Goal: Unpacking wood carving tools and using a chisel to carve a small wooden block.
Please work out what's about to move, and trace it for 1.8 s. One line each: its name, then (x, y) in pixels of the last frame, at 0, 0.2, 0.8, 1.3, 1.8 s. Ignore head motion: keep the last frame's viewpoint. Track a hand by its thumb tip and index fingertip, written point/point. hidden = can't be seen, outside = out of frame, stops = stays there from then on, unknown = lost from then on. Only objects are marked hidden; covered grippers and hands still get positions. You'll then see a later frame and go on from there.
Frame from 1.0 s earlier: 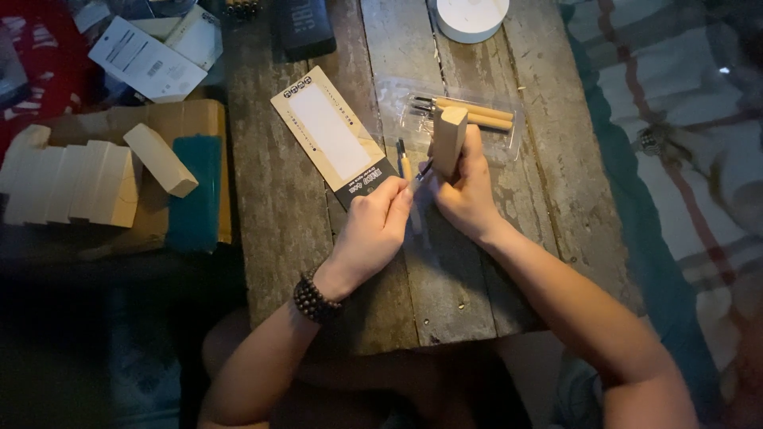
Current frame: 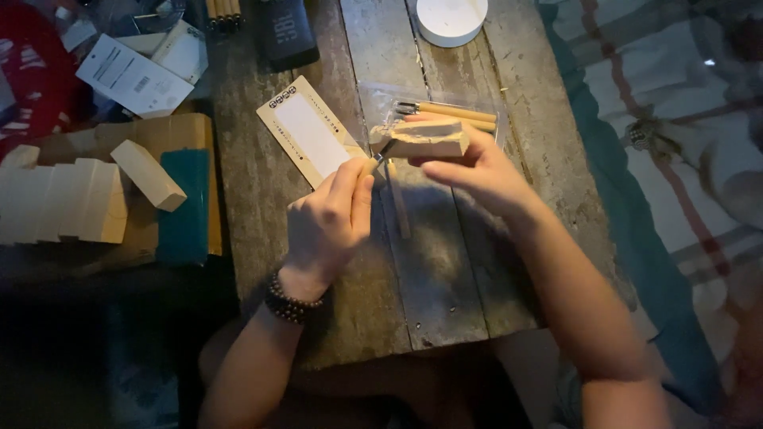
partly carved wooden block: (420, 141) (422, 138) (401, 128) (417, 145) (400, 135)
wooden-handled chisel: (372, 163) (375, 163) (355, 159) (363, 172) (351, 164)
white desk lamp with round base: (452, 17) (452, 17) (452, 17) (371, 32) (339, 65)
left hand: (371, 174)/(374, 165) (369, 177)/(371, 168) (349, 179)/(350, 162) (353, 182)/(357, 167) (346, 177)/(342, 158)
right hand: (419, 168)/(411, 121) (472, 150)/(418, 109) outside outside/(384, 6) (352, 27)/(356, 42)

